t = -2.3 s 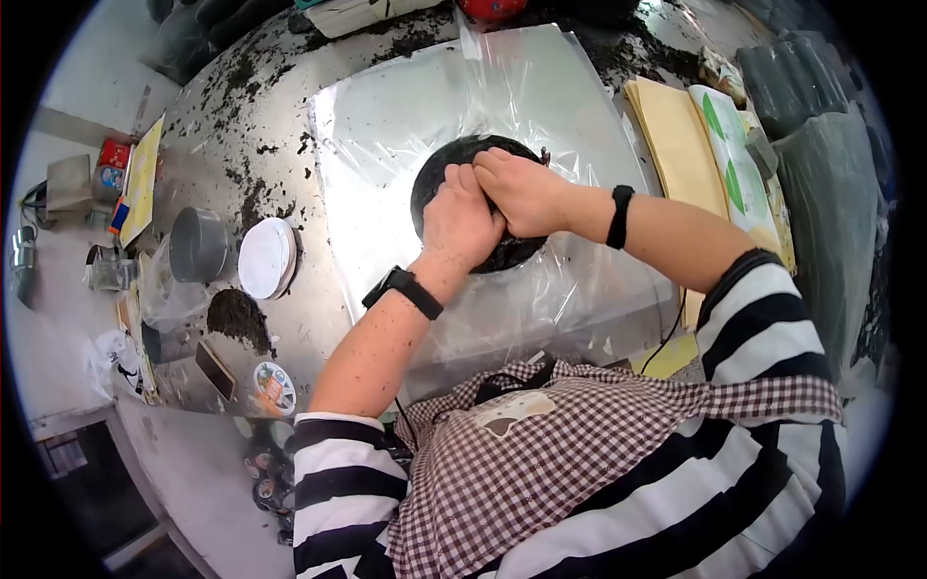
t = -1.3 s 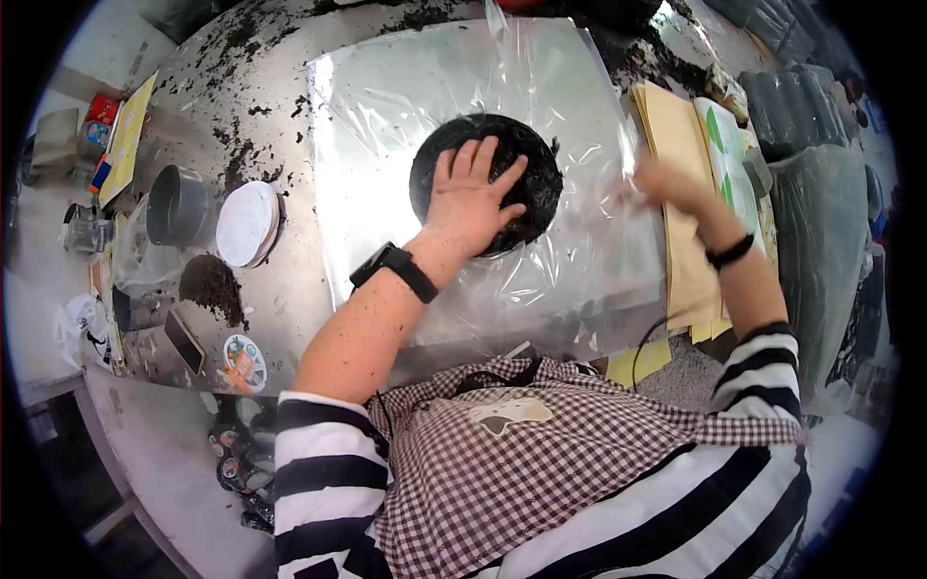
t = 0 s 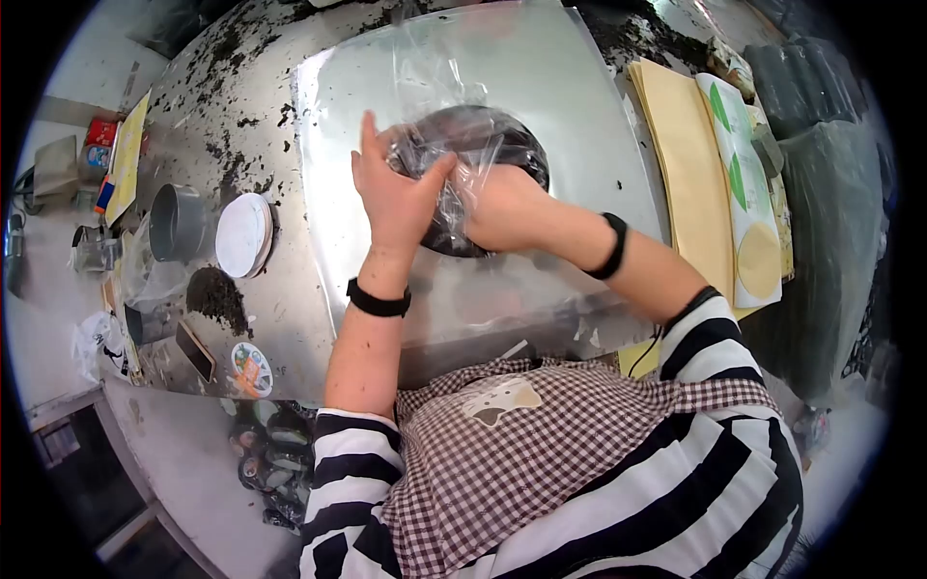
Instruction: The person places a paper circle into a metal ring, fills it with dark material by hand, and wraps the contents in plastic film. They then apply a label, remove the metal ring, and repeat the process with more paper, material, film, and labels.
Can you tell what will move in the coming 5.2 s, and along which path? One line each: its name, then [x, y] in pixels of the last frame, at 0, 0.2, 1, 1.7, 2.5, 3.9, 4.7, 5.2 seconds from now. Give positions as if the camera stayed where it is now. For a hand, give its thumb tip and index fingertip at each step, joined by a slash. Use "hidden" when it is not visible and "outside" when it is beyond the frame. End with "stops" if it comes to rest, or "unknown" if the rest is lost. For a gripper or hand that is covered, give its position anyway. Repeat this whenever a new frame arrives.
large metal ring: [468, 181] [468, 181] [468, 181] [468, 181] [468, 181] [460, 192] [645, 222] [598, 163]
stack of dark discs: [468, 181] [478, 184] [466, 181] [466, 181] [466, 181] [466, 181] [391, 303] hidden
clear plastic film sheet: [463, 166] [477, 179] [466, 181] [466, 181] [466, 181] [466, 181] [391, 303] hidden
round green and white label: [743, 181] [743, 181] [743, 181] [747, 185] [692, 155] [469, 189] [398, 322] hidden
left hand: [447, 165]/[379, 110] [434, 166]/[432, 126] [512, 190]/[510, 125] unknown
right hand: [469, 218]/[457, 192] [535, 77]/[542, 25] [679, 197]/[688, 193] [734, 197]/[739, 188] [721, 168]/[720, 154] [521, 176]/[506, 132] [707, 234]/[713, 181] [611, 229]/[608, 210]

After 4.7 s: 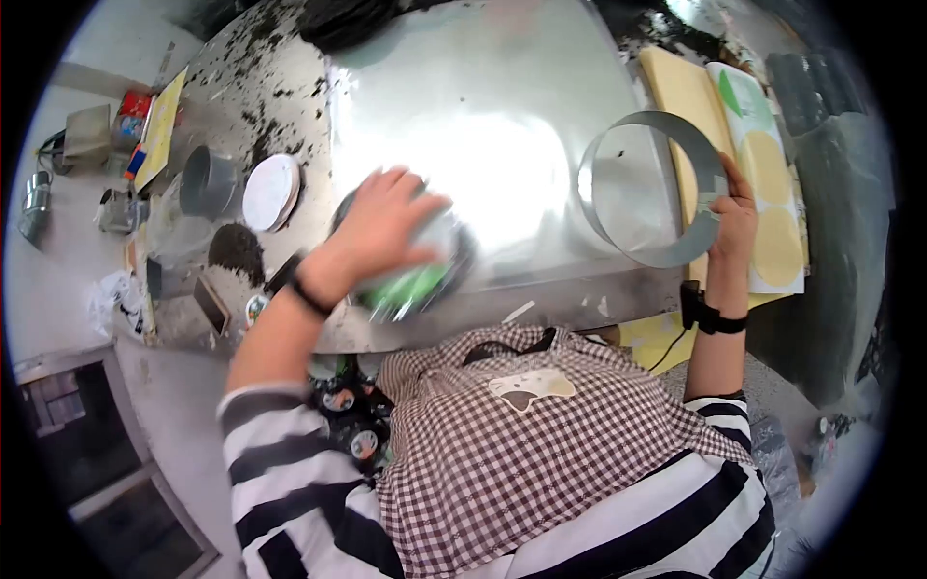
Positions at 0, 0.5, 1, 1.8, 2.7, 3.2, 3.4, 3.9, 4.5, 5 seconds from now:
large metal ring: [652, 190] [609, 130] [458, 153] [482, 159] stops
white paper circle: [269, 193] [269, 193] [269, 193] [270, 190] [315, 118] hidden hidden hidden hidden hidden
dark fibrous disc: hidden hidden hidden hidden outside [461, 96] [470, 107] [487, 159] [451, 143] hidden
dark fibrous disc: hidden hidden hidden [346, 8] [346, 8] [346, 8] [346, 8] [346, 8] outside [469, 145]
left hand: [430, 236]/[442, 198] [399, 272]/[400, 262] [358, 190]/[359, 179] [281, 218]/[272, 202] [316, 152]/[313, 139] [459, 110]/[432, 74] [480, 156]/[454, 68] [482, 201]/[466, 123] [436, 122]/[427, 105] [482, 199]/[465, 116]
right hand: [714, 204]/[719, 153] [618, 195]/[614, 174] [489, 216]/[480, 211] [596, 23]/[580, 0] outside [530, 145]/[495, 117] [520, 133]/[492, 78] [459, 116]/[447, 94] outside [527, 182]/[489, 127]

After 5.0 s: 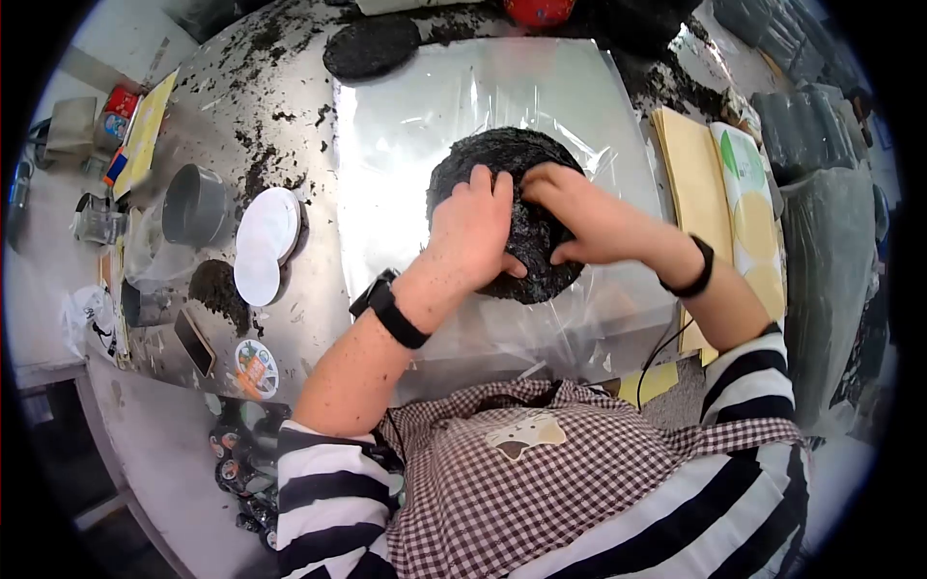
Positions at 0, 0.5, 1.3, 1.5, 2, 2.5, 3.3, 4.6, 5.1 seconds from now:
dark fibrous disc: [371, 48] [366, 44] [513, 216] [510, 216] [508, 214] [505, 230] stops
left hand: [512, 268]/[502, 180] [531, 246]/[500, 184] [522, 250]/[507, 164] [521, 259]/[510, 167] [539, 238]/[511, 174] [548, 258]/[538, 182] [515, 337]/[513, 340] [527, 250]/[526, 177] [515, 224]/[546, 191]
right hand: [558, 254]/[529, 197] [413, 71]/[396, 50] [572, 271]/[532, 236] [557, 234]/[529, 193] [613, 125]/[646, 101] [549, 133]/[528, 102] [532, 237]/[525, 218] [543, 255]/[531, 240] [718, 165]/[725, 162]

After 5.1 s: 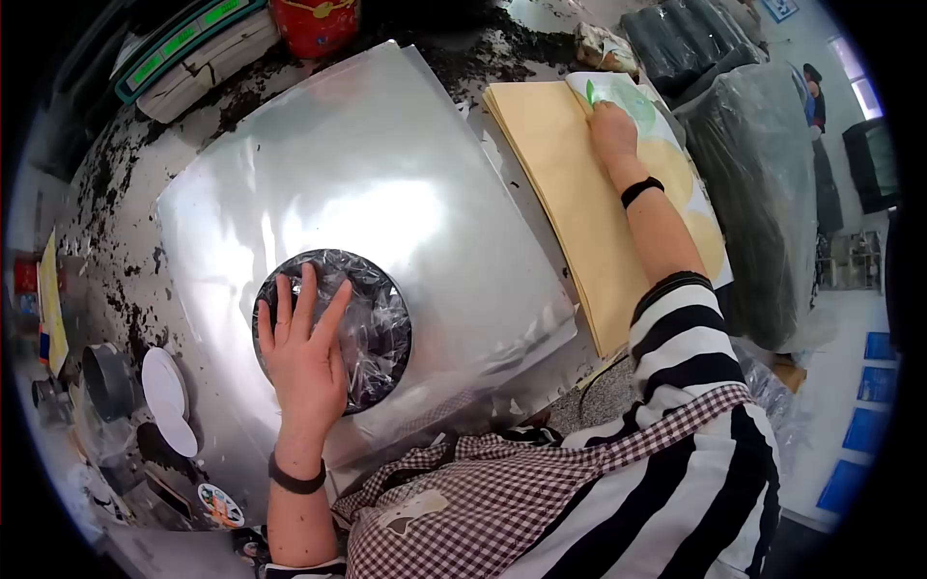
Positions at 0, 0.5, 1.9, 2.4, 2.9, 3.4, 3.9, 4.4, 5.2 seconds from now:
large metal ring: [332, 331] [332, 331] [320, 369] [497, 297] [427, 267] [435, 243] [314, 437] [289, 275] [289, 275]
round green and white label: [620, 104] [744, 62] [313, 378] [294, 477] hidden hidden hidden hidden hidden
clear plastic film sheet: hidden hidden hidden hidden [325, 303] [328, 310] [331, 356] [315, 293] [314, 298]
dark fibrous disc: hidden hidden hidden hidden hidden hidden [86, 278] [86, 278] [106, 188]
left hand: [327, 336]/[343, 287] [327, 331]/[330, 289] [361, 381]/[332, 333] [362, 492]/[354, 455] [321, 447]/[311, 440] [327, 450]/[324, 444] [214, 395]/[218, 389] [316, 457]/[313, 443] [204, 438]/[188, 428]
right hand: [587, 118]/[595, 110] [761, 80]/[728, 67] [339, 329]/[304, 309] [593, 296]/[568, 216] [475, 306]/[456, 267] [475, 315]/[483, 309] [393, 490]/[388, 478] [433, 377]/[387, 335] [156, 173]/[142, 157]

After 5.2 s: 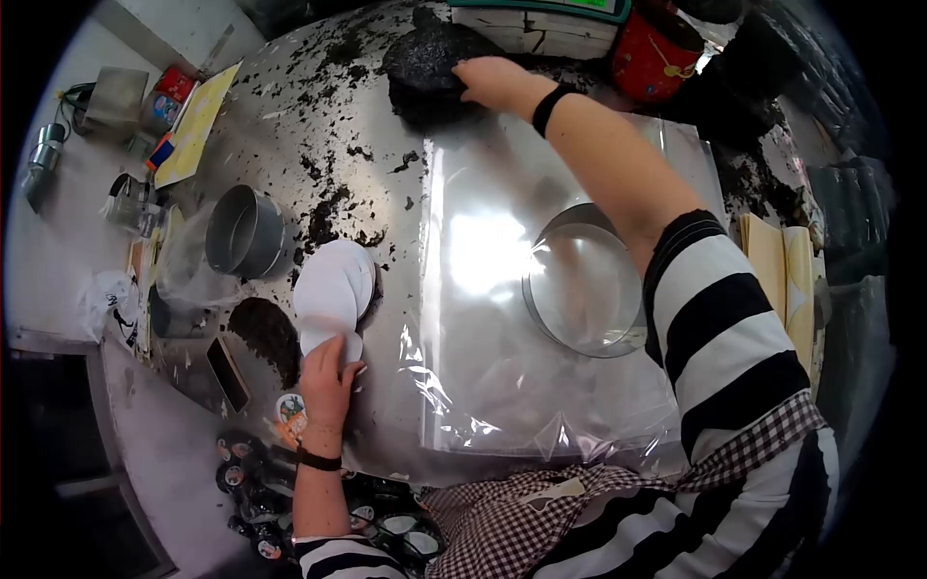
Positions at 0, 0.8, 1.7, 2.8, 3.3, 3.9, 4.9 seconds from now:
white paper circle: [330, 339] [649, 318] hidden hidden hidden hidden hidden
dark fibrous disc: [439, 61] [805, 285] [655, 296] [578, 334] hidden hidden hidden
dark fibrous disc: hidden [495, 96] [495, 96] [439, 80] [614, 360] [579, 348] [590, 385]
dark fibrous disc: hidden hidden hidden hidden [456, 94] [456, 94] [781, 292]
left hand: [351, 360]/[341, 342] [596, 311]/[600, 314] [601, 303]/[596, 238] [566, 376]/[559, 294] [586, 400]/[559, 321] [581, 384]/[572, 297] [610, 326]/[607, 273]
right hand: [463, 89]/[452, 64] [794, 275]/[787, 242] [659, 319]/[639, 287] [473, 109]/[445, 71] [647, 387]/[616, 372] [524, 234]/[524, 221] [789, 367]/[796, 307]

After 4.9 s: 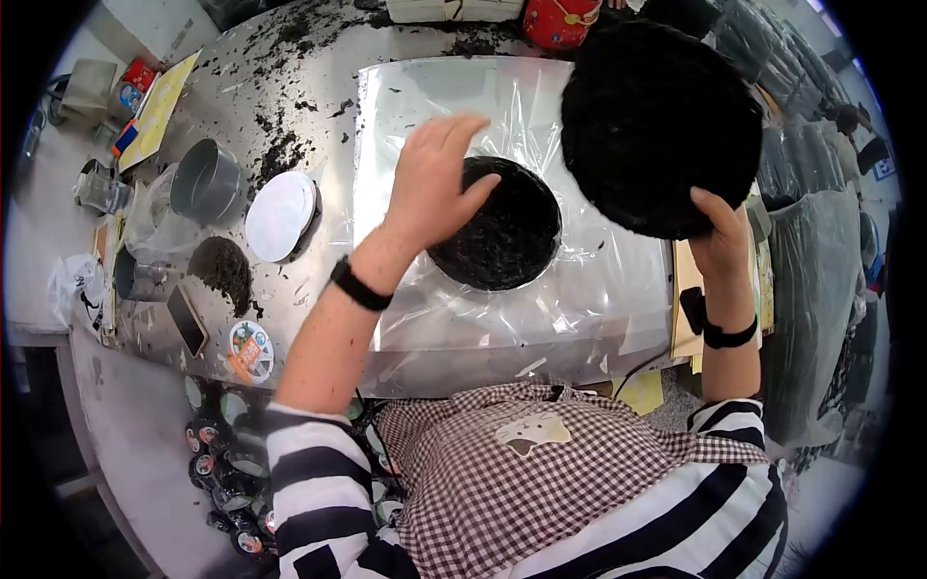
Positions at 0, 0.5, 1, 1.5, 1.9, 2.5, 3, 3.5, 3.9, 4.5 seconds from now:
clear plastic film sheet: [500, 220] [500, 220] [500, 220] [500, 220] [500, 220] [522, 228] [472, 216] [513, 218] [507, 243] [495, 238]
dark fibrous disc: [660, 130] [495, 207] [495, 227] [497, 223] [497, 221] [502, 212] [514, 224] stops
left hand: [498, 165]/[484, 119] [490, 146]/[497, 154] [505, 263]/[495, 177] [517, 231]/[517, 180] [527, 248]/[546, 204] [526, 219]/[537, 171] [468, 271]/[417, 230] [466, 209]/[488, 186] [503, 215]/[515, 170] [532, 242]/[541, 183]
right hand: [695, 195]/[686, 147] [540, 243]/[512, 215] [519, 253]/[503, 206] [510, 145]/[507, 146] [576, 101]/[590, 96] [530, 275]/[550, 185] [501, 224]/[504, 210] [577, 123]/[564, 110] [527, 217]/[518, 208] [562, 247]/[552, 213]

